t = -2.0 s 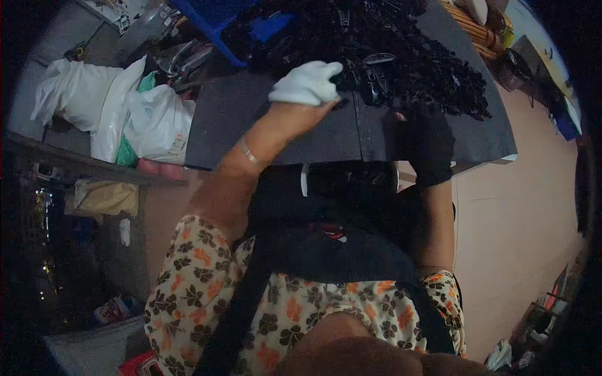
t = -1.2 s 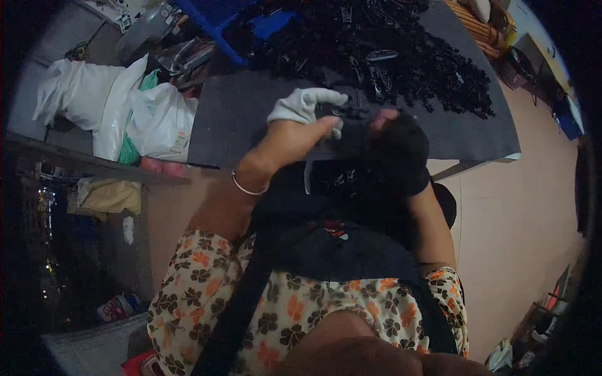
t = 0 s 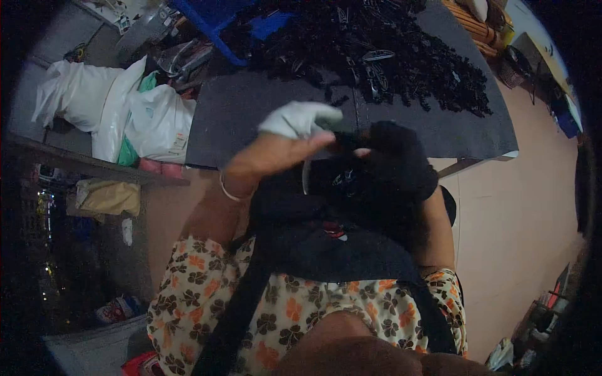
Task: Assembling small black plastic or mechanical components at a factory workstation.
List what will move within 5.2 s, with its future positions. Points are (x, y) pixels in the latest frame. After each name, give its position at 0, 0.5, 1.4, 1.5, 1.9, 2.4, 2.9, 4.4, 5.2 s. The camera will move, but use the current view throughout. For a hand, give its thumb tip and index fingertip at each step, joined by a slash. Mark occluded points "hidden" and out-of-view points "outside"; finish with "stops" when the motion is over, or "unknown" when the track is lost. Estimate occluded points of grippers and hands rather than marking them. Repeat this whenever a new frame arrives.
black plastic clip: hidden (315, 82) (327, 115) (342, 123) (340, 128) (349, 114) (349, 118) hidden hidden
black plastic clip: hidden hidden hidden hidden hidden hidden hidden (351, 88) (351, 119)
left hand: (333, 135)/(337, 116) (314, 83)/(312, 76) (323, 120)/(322, 105) (329, 124)/(332, 108) (341, 142)/(342, 116) (332, 127)/(330, 115) (338, 135)/(336, 122) (342, 97)/(346, 78) (353, 127)/(354, 107)
right hand: (358, 159)/(359, 141) (389, 104)/(391, 91) (391, 114)/(389, 97) (377, 126)/(373, 109) (363, 145)/(363, 134) (370, 124)/(372, 122) (353, 132)/(353, 129) (393, 112)/(389, 99) (369, 129)/(372, 116)

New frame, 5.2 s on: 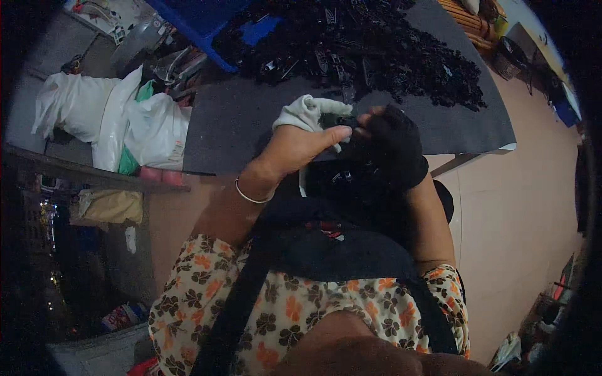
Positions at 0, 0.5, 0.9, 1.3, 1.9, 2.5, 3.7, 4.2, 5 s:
black plastic clip: (342, 121) (353, 101) (359, 113) (352, 161) hidden hidden hidden hidden hidden
black plastic clip: hidden hidden hidden hidden hidden hidden (347, 74) (345, 87) (343, 102)
left hand: (345, 129)/(345, 109) (349, 137)/(355, 120) (347, 131)/(349, 114) (329, 173)/(336, 162) (343, 190)/(358, 181) (335, 191)/(343, 184) (336, 71)/(332, 70) (334, 94)/(337, 79) (338, 114)/(338, 95)
right hand: (361, 130)/(363, 117) (359, 119)/(353, 120) (356, 123)/(358, 116) (357, 169)/(355, 146) (385, 116)/(383, 109) (411, 101)/(419, 92) (383, 106)/(387, 94) (377, 108)/(376, 95) (364, 117)/(367, 105)

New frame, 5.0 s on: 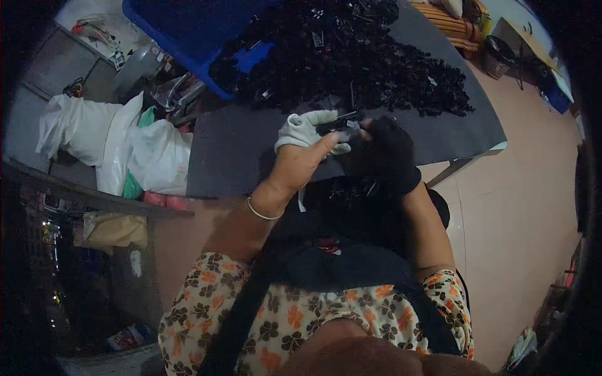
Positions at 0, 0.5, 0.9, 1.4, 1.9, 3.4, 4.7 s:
black plastic clip: (340, 123) (335, 134) (335, 165) hidden hidden hidden hidden
black plastic clip: hidden hidden hidden hidden (297, 122) (327, 123) (337, 156)
left hand: (336, 135)/(335, 116) (338, 140)/(336, 125) (326, 175)/(329, 164) (271, 101)/(255, 78) (293, 128)/(292, 114) (307, 127)/(313, 117) (326, 176)/(327, 158)
right hand: (361, 136)/(362, 124) (356, 149)/(354, 134) (338, 177)/(340, 156) (313, 152)/(311, 136) (361, 125)/(360, 113) (348, 139)/(349, 134) (339, 163)/(345, 146)

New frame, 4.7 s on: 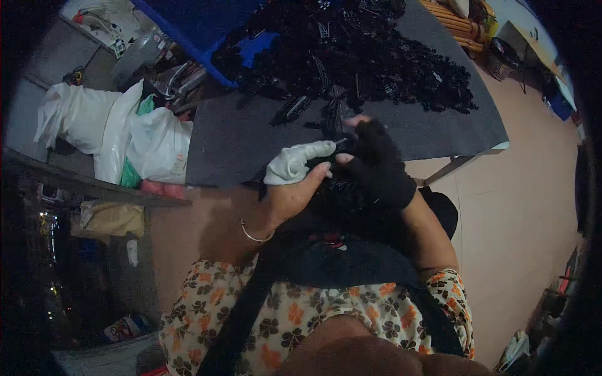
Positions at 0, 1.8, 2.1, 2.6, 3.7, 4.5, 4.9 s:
black plastic clip: (333, 115) (332, 122) (341, 126) (336, 164) hidden hidden hidden
black plastic clip: (294, 108) (294, 108) (294, 108) (294, 108) (297, 112) (304, 133) (302, 140)
left hand: (329, 166)/(330, 149) (326, 128)/(334, 118) (337, 155)/(345, 136) (328, 175)/(333, 158) (284, 120)/(288, 108) (306, 140)/(307, 125) (304, 147)/(306, 128)
right hand: (342, 153)/(349, 137) (354, 143)/(357, 136) (340, 145)/(344, 145) (337, 174)/(340, 156) (327, 130)/(322, 123) (326, 151)/(323, 138) (327, 152)/(321, 133)

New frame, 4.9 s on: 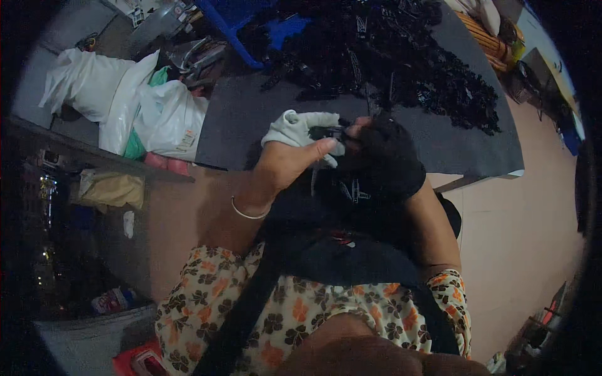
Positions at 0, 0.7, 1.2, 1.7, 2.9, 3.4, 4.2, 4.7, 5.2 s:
black plastic clip: (330, 133) (334, 118) (344, 123) (340, 154) hidden hidden hidden hidden hidden
black plastic clip: (318, 95) (318, 95) (318, 95) (318, 95) (340, 132) (342, 137) hidden hidden hidden
left hand: (331, 140)/(335, 121) (329, 133)/(333, 121) (335, 140)/(338, 124) (336, 160)/(339, 141) (330, 124)/(342, 118) (335, 136)/(343, 126) (380, 127)/(383, 103) (378, 103)/(383, 94) (377, 97)/(384, 80)
right hand: (352, 149)/(350, 129) (356, 137)/(358, 124) (348, 136)/(352, 131) (350, 160)/(352, 148) (358, 153)/(356, 135) (356, 157)/(353, 140) (414, 119)/(417, 108) (411, 118)/(418, 103) (418, 117)/(415, 105)

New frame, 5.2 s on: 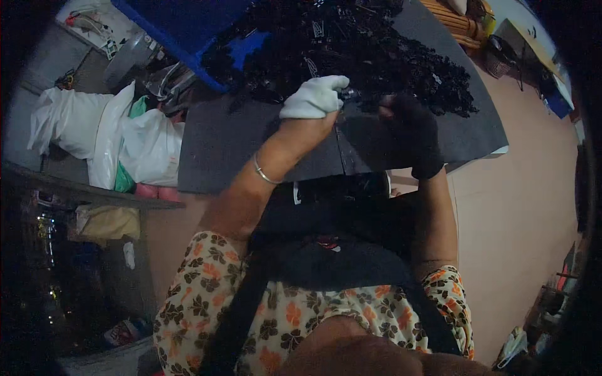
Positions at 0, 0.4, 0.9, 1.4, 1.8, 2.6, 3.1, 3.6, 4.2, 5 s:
black plastic clip: (346, 95) (337, 120) (340, 111) (328, 126) (325, 145) hidden hidden hidden hidden hidden
black plastic clip: hidden hidden hidden hidden hidden hidden (287, 102) (318, 127) (316, 137) (318, 137)
left hand: (341, 100)/(345, 81) (338, 128)/(344, 110) (331, 129)/(333, 113) (319, 147)/(319, 127) (315, 157)/(318, 140) (299, 114)/(309, 96) (282, 98)/(286, 90) (310, 136)/(314, 116) (322, 141)/(323, 124) (319, 152)/(321, 126)
right hand: (387, 112)/(382, 100) (363, 136)/(357, 123) (351, 125)/(354, 119) (331, 144)/(333, 129) (326, 158)/(326, 134) (372, 120)/(374, 103) (374, 116)/(371, 100) (374, 112)/(370, 105) (331, 149)/(330, 131) (345, 151)/(338, 143)

